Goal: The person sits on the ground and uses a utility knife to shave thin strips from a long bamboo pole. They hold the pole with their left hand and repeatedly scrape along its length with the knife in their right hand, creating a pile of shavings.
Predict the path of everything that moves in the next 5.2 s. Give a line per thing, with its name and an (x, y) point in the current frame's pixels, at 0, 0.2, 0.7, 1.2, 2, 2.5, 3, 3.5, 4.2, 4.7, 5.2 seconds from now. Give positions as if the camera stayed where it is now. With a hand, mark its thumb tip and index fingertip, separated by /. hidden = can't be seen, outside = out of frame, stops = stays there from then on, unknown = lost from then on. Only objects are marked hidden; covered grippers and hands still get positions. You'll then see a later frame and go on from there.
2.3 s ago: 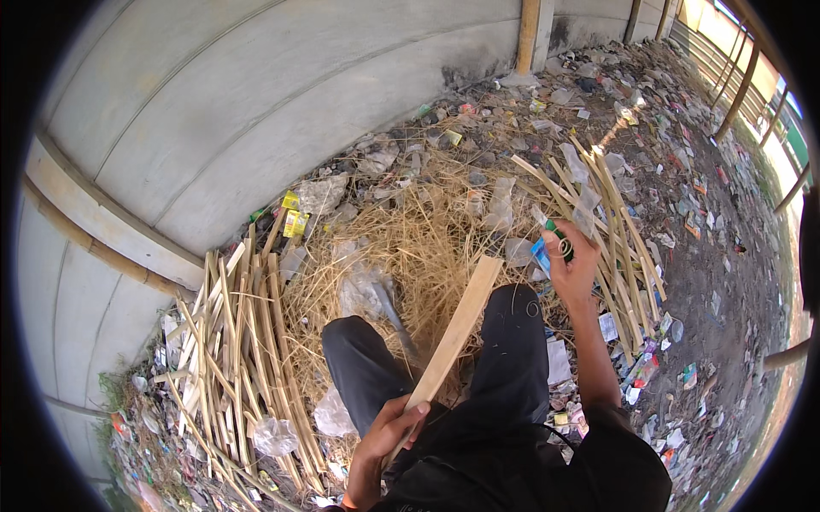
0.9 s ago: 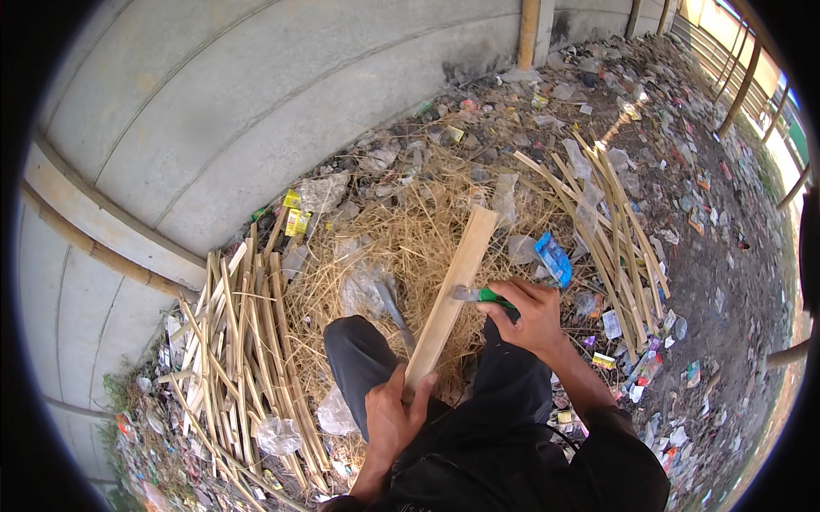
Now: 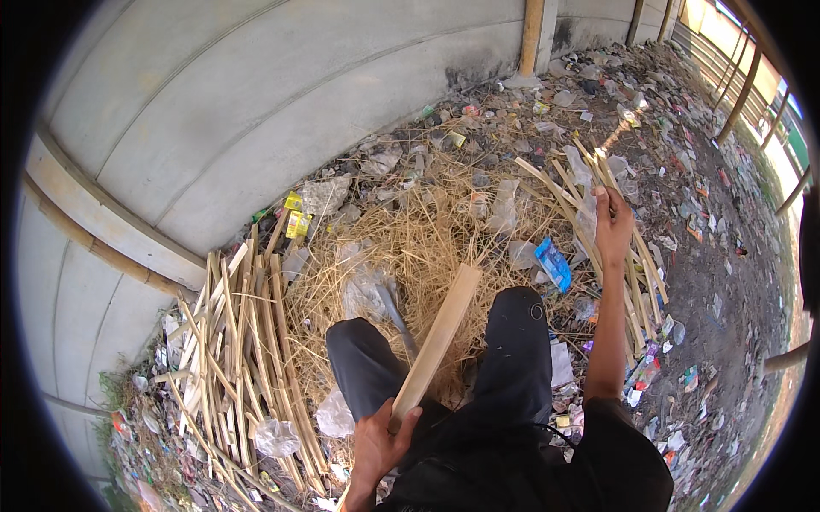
flat bamboo slat: (429, 358) (414, 330) (454, 321) (454, 323) (456, 307) (456, 301) (458, 349) (452, 310) (458, 310) (450, 329) (460, 306)
green utility knife: (606, 200) (571, 217) (504, 293) (511, 296) (474, 342) (471, 340) (558, 244) (477, 334) (478, 337) (497, 318) (468, 349)
left hand: (415, 406)/(398, 405) (410, 388)/(397, 389) (439, 374)/(430, 367) (440, 372)/(434, 366) (444, 366)/(435, 369) (442, 367)/(435, 366) (439, 400)/(432, 395) (436, 372)/(434, 379) (441, 375)/(443, 386) (429, 383)/(433, 402) (439, 366)/(441, 388)
right hand: (587, 192)/(588, 195) (558, 215)/(560, 216) (484, 289)/(476, 301) (488, 294)/(480, 302) (465, 355)/(475, 336) (466, 350)/(477, 332) (543, 247)/(550, 239) (470, 344)/(480, 327) (473, 337)/(486, 320) (486, 326)/(498, 310) (457, 361)/(468, 342)

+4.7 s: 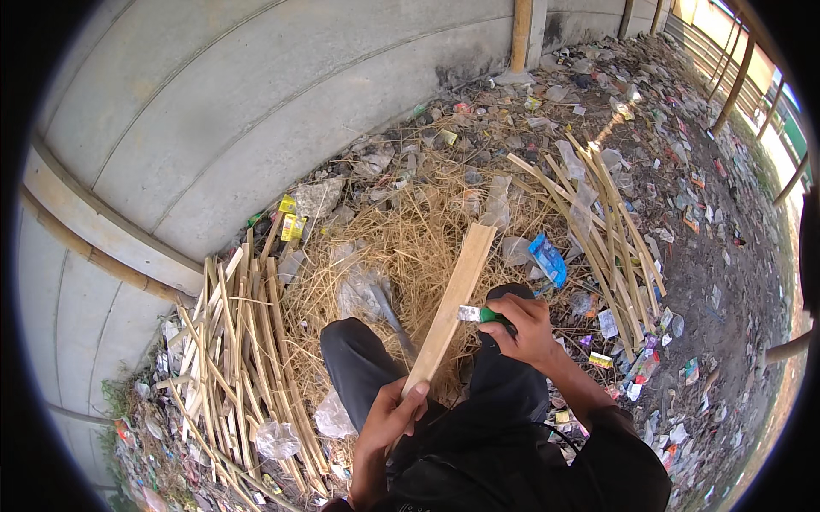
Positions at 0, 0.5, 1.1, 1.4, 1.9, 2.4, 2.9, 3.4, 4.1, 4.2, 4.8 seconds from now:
flat bamboo slat: (443, 326) (453, 303) (458, 343) (446, 324) (455, 302) (469, 357) (435, 321) (422, 311) (386, 307) (388, 306) (453, 313)
green utility knife: (489, 315) (461, 346) (539, 252) (510, 291) (464, 344) (556, 235) (560, 250) (523, 323) (554, 307) (539, 328) (556, 295)
left hand: (423, 382)/(428, 400) (432, 364)/(435, 386) (430, 397)/(428, 422) (425, 382)/(427, 401) (438, 366)/(436, 366) (441, 404)/(437, 404) (425, 373)/(420, 371) (415, 365)/(412, 370) (386, 362)/(388, 378) (387, 362)/(389, 377) (437, 371)/(436, 368)
right hand: (479, 323)/(490, 307) (450, 359)/(461, 339) (525, 258)/(534, 248) (496, 299)/(507, 286) (454, 356)/(465, 337) (543, 237)/(549, 233) (542, 251)/(548, 235) (519, 331)/(512, 340) (553, 286)/(547, 306) (547, 289)/(542, 309) (558, 271)/(537, 274)

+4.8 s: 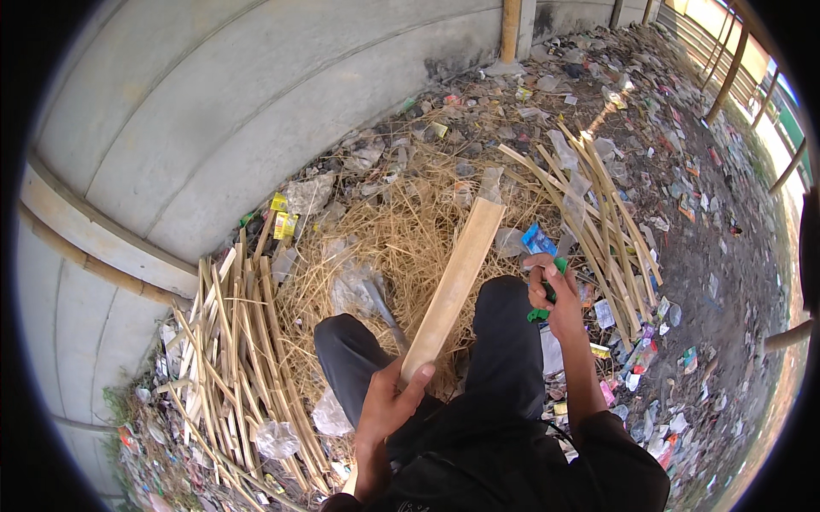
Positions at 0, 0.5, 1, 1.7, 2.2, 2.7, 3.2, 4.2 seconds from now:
flat bamboo slat: (445, 307) (470, 321) (462, 301) (462, 278) (465, 275) (468, 275) (468, 274) (446, 315)
green utility knife: (550, 287) (530, 285) (515, 301) (453, 345) (455, 342) (459, 339) (459, 338) (537, 249)
left hand: (430, 366)/(429, 363) (443, 378)/(442, 365) (420, 364)/(438, 369) (430, 353)/(438, 364) (433, 349)/(436, 365) (432, 350)/(438, 357) (432, 349)/(437, 358) (419, 365)/(423, 386)
right hand: (551, 262)/(529, 266) (495, 286)/(502, 300) (508, 308)/(509, 289) (450, 358)/(459, 343) (454, 355)/(461, 340) (456, 352)/(464, 338) (456, 349)/(463, 334) (520, 245)/(516, 248)

